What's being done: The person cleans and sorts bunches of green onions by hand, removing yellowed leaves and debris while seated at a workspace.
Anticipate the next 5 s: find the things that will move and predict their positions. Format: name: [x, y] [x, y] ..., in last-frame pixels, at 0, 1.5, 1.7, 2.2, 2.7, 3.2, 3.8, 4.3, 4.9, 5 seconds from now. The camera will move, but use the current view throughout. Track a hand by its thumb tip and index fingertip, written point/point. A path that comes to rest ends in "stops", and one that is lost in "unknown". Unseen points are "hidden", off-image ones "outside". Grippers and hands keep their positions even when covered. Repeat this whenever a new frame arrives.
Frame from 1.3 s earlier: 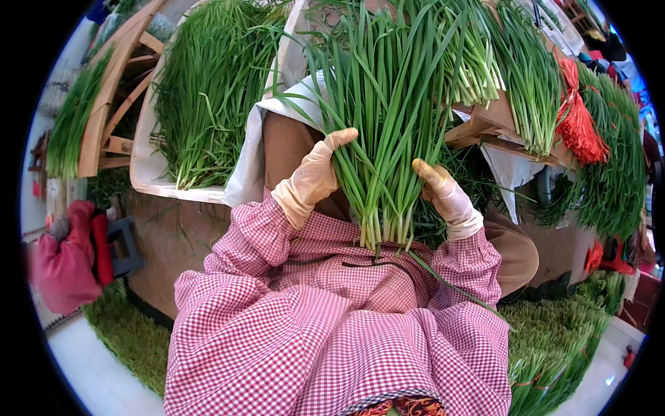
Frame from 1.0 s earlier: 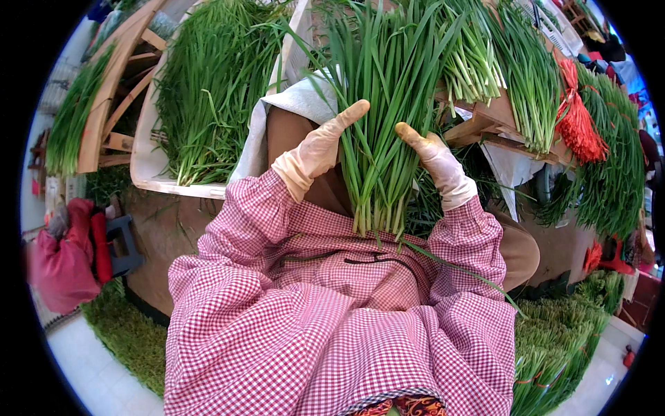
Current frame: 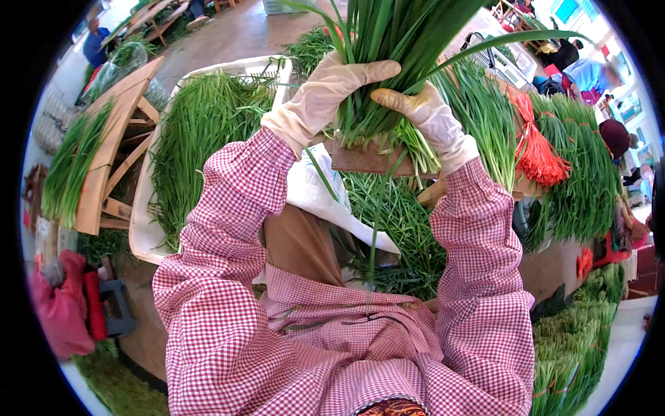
bunch of green onions: [390, 52] [321, 146] [319, 152] [277, 150] [283, 164] [290, 175] [272, 178] [257, 186] [266, 179] [261, 175]
left hand: [395, 67]/[399, 52] [308, 94]/[319, 89] [291, 95]/[302, 95] [223, 105]/[235, 90] [215, 110]/[229, 98] [231, 121]/[243, 103] [205, 123]/[215, 100] [192, 135]/[205, 107] [211, 133]/[218, 108] [203, 131]/[211, 108]
right hand: [374, 92]/[374, 75] [375, 174]/[368, 175] [414, 161]/[394, 168] [423, 271]/[427, 263] [392, 192]/[376, 184] [404, 181]/[376, 179] [382, 199]/[385, 180] [391, 238]/[396, 225] [394, 207]/[382, 215] [384, 217]/[381, 213]

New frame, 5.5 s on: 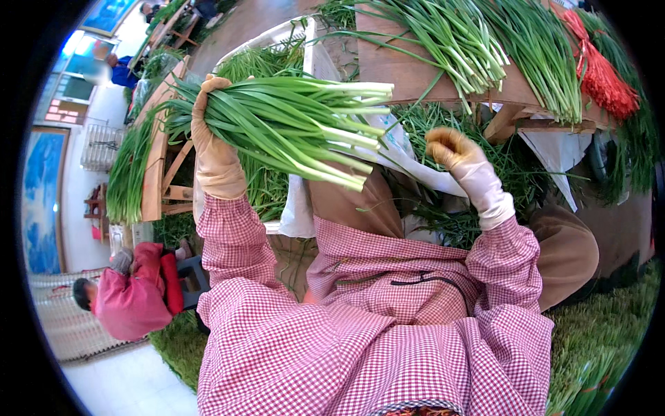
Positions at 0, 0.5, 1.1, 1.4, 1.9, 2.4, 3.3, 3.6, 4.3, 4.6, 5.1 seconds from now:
bunch of green onions: [275, 120] [300, 135] [269, 137] [287, 143] [297, 145] [261, 149] [276, 141] [292, 145] [286, 152] [277, 136] [264, 105]
left hand: [204, 97]/[212, 81] [229, 91]/[236, 71] [204, 113]/[212, 104] [214, 113]/[219, 100] [230, 107]/[234, 92] [196, 135]/[192, 117] [211, 115]/[213, 100] [226, 113]/[223, 98] [207, 115]/[211, 102] [203, 109]/[213, 101] [197, 89]/[203, 80]
right hand: [425, 148]/[421, 140] [392, 136]/[385, 115] [464, 176]/[464, 175] [408, 139]/[397, 124] [379, 141]/[369, 125] [482, 174]/[484, 175] [424, 155]/[416, 155] [380, 159]/[362, 145] [419, 191]/[406, 184] [452, 166]/[455, 141] [450, 163]/[448, 185]

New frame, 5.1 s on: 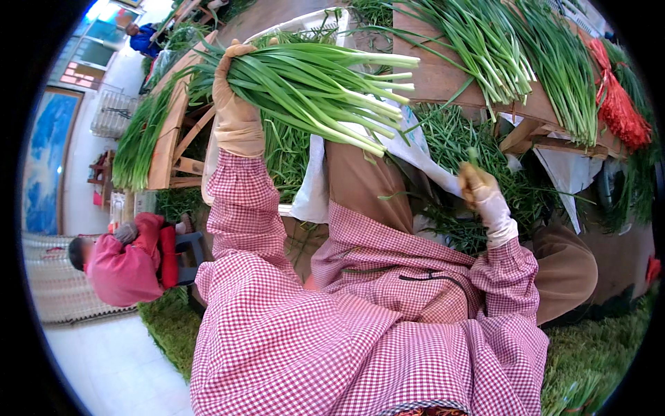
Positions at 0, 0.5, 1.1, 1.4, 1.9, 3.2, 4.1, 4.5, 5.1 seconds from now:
bunch of green onions: [296, 83] [304, 73] [288, 43] outside [455, 77] [327, 126] [315, 108] [304, 81] [292, 55]
left hand: [230, 57]/[239, 49] [235, 45]/[245, 40] [238, 4]/[238, 0] outside [424, 33]/[437, 24] [291, 91]/[291, 79] [244, 86]/[253, 69] [236, 72]/[237, 62] [229, 43]/[238, 25]
right hand: [468, 167]/[463, 189] [382, 142]/[368, 148] [434, 107]/[461, 50] [349, 86]/outside [442, 81]/[421, 78] [467, 138]/[452, 144] [429, 108]/[416, 107] [376, 184]/[374, 154] [405, 179]/[398, 181]

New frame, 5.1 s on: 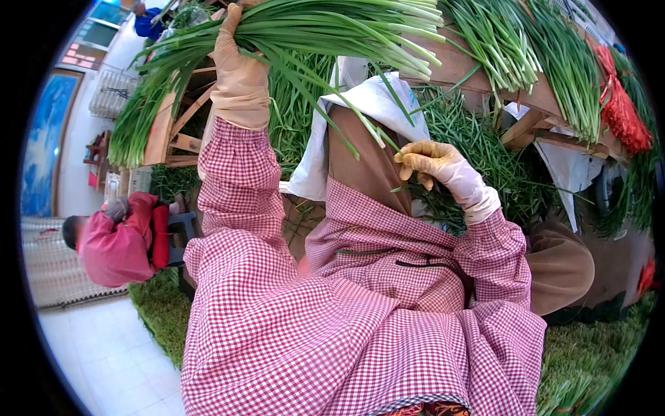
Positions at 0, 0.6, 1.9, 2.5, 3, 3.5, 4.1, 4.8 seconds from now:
bunch of green onions: [301, 26] [279, 2] [340, 29] [328, 46] [316, 54] [315, 56] [314, 65] [273, 54]
left hand: [239, 10]/outside outside outside [249, 20]/[247, 3] [246, 22]/[245, 11] [269, 18]/[272, 1] [271, 23]/[275, 5] [201, 24]/[207, 8]
right hand: [408, 157]/[400, 160] [455, 155]/[461, 142] [449, 86]/[438, 68] [416, 98]/[415, 82] [460, 103]/[454, 92] [445, 96]/[447, 94] [452, 133]/[454, 128] [484, 184]/[496, 173]

